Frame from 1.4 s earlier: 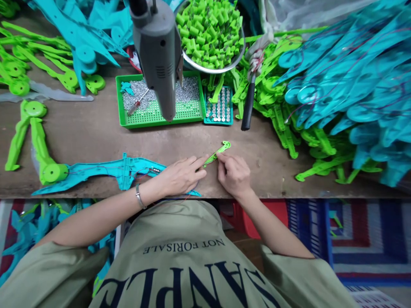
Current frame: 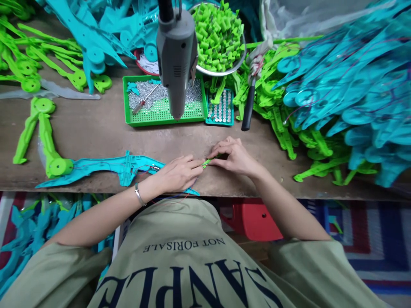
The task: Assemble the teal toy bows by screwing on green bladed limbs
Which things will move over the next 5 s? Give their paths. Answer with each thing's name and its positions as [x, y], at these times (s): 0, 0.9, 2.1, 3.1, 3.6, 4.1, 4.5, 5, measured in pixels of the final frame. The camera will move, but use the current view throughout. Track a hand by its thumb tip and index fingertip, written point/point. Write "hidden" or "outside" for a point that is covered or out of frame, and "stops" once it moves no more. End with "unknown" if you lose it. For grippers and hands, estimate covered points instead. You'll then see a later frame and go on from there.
green limb base half: [207, 162] [207, 163] [194, 172] [194, 171] [190, 178] [189, 178] [212, 159] [210, 161]
left hand: [198, 176]/[200, 174] [192, 178]/[196, 174] [189, 186]/[187, 179] [181, 175]/[182, 180] [173, 181]/[179, 181] [167, 171]/[167, 176] [168, 172]/[168, 176] [159, 169]/[162, 172]
right hand: [208, 161]/[209, 161] [210, 156]/[209, 154] [198, 167]/[195, 170] [197, 169]/[192, 170] [203, 170]/[185, 177] [203, 171]/[186, 178] [187, 181]/[178, 178] [181, 179]/[168, 176]

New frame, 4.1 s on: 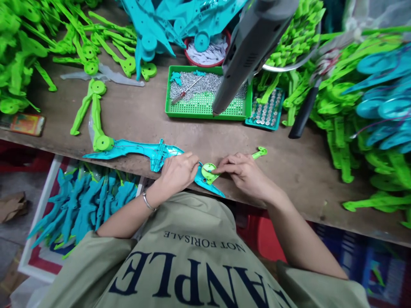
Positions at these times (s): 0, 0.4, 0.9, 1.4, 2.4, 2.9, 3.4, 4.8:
green limb base half: [215, 175] [245, 161] [243, 162] [241, 163] [232, 166] stops
translucent plastic blade: hidden hidden hidden hidden hidden hidden [294, 175] [247, 170]
left hand: [195, 164]/[193, 168] [195, 165]/[194, 169] [187, 160]/[189, 164] [196, 154]/[197, 152] [190, 154]/[189, 161] [191, 157]/[192, 163] [191, 154]/[193, 157] [208, 177]/[225, 159]
right hand: [232, 171]/[212, 175] [214, 177]/[205, 173] [207, 175]/[194, 169] [206, 175]/[194, 170] [387, 7]/[370, 47] unknown

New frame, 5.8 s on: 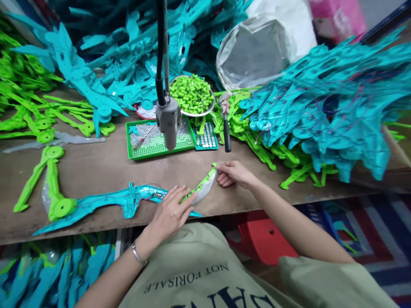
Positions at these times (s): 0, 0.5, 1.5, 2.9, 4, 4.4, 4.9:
left hand: [191, 205]/[197, 191] [197, 218]/[193, 187] [194, 216]/[195, 189] [176, 212]/[180, 207] stops
right hand: [211, 165]/[219, 170] [206, 194]/[202, 191] [213, 164]/[207, 164] [236, 129]/[231, 133] [223, 125]/[218, 123] [217, 127]/[216, 130] [250, 97]/[243, 96]

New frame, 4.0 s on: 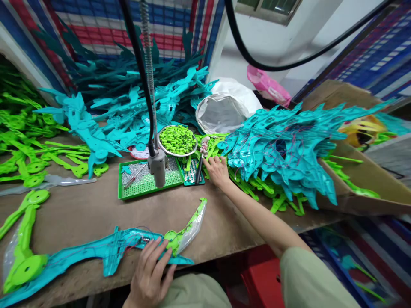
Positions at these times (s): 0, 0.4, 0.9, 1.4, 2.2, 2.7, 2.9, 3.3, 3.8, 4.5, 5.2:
green limb base half: [187, 229] [188, 227] [190, 223] [186, 227] [195, 217] [195, 221] [196, 222] [196, 223] [197, 223] [198, 230] [201, 228]
translucent plastic blade: [191, 234] [191, 234] [191, 234] [191, 234] [191, 234] [197, 224] [197, 227] [197, 226] [195, 226] [194, 232] [192, 234]
green limb cover half: hidden hidden [231, 177] [219, 247] [197, 222] [195, 220] [195, 221] [196, 222] [196, 221] [196, 228] [199, 226]
left hand: [168, 260]/[172, 251] [168, 259]/[172, 251] [169, 261]/[172, 252] [185, 297]/[170, 246] [188, 243]/[190, 229] [190, 245]/[191, 224] [190, 248]/[191, 226] [190, 250]/[191, 227] [192, 253]/[191, 226] [180, 261]/[174, 248] [175, 260]/[177, 246]
right hand: [209, 164]/[204, 162] [204, 166]/[203, 168] [224, 145]/[219, 144] [231, 214]/[237, 210] [206, 200]/[208, 198] [203, 202]/[206, 199] [201, 203]/[207, 201] [201, 203]/[205, 206] [192, 222]/[196, 223] [189, 230]/[196, 224] [190, 230]/[198, 223]

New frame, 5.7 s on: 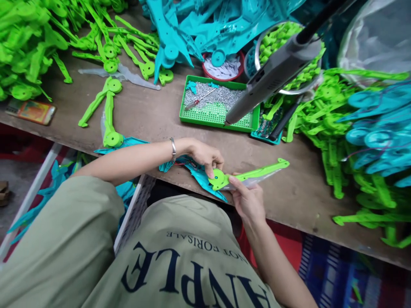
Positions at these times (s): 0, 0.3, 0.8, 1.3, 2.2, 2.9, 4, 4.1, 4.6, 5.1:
green limb base half: [249, 177] [247, 174] [244, 172] [241, 163] [236, 171] [232, 167] [229, 166] [230, 166] [226, 167] [224, 168]
translucent plastic blade: [252, 181] [249, 178] [248, 177] [245, 169] [240, 176] [235, 171] [232, 170] [232, 170] hidden hidden
green limb cover half: [249, 175] [246, 172] [245, 170] [242, 161] [236, 169] [232, 165] [229, 164] [230, 164] [226, 166] [224, 166]
gray electric screwdriver: [273, 75] [273, 75] [273, 75] [273, 75] [273, 75] [289, 52] [260, 71] [270, 70] [296, 158] [287, 161]
left hand: [212, 183]/[215, 176] [214, 180]/[216, 176] [214, 177]/[215, 174] [219, 163]/[216, 170] [210, 174]/[213, 171] [205, 179]/[214, 170] stops
right hand: [228, 176]/[233, 174] [225, 177]/[229, 175] [211, 185]/[216, 177] [215, 195]/[216, 175] [227, 187]/[225, 185] [235, 87]/[246, 67] [222, 82]/[228, 82] [228, 81]/[233, 83] [234, 161]/[240, 153] [231, 162]/[237, 155]

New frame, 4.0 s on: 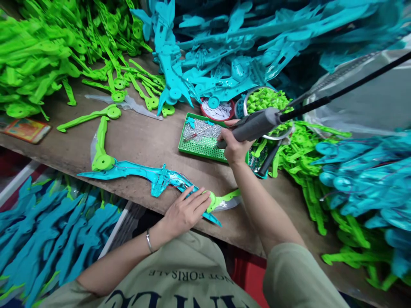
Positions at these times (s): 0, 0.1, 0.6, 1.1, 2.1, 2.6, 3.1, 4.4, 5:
gray electric screwdriver: [254, 127] [262, 129] [292, 213] [284, 213] [271, 133] [259, 127] [258, 128] [289, 188] [296, 143]
right hand: [222, 127]/[226, 127] [227, 128]/[231, 129] [235, 204]/[240, 196] [231, 203]/[236, 196] [234, 129]/[239, 127] [226, 126]/[232, 125] [226, 127]/[231, 126] [241, 190]/[244, 186] [259, 136]/[262, 137]

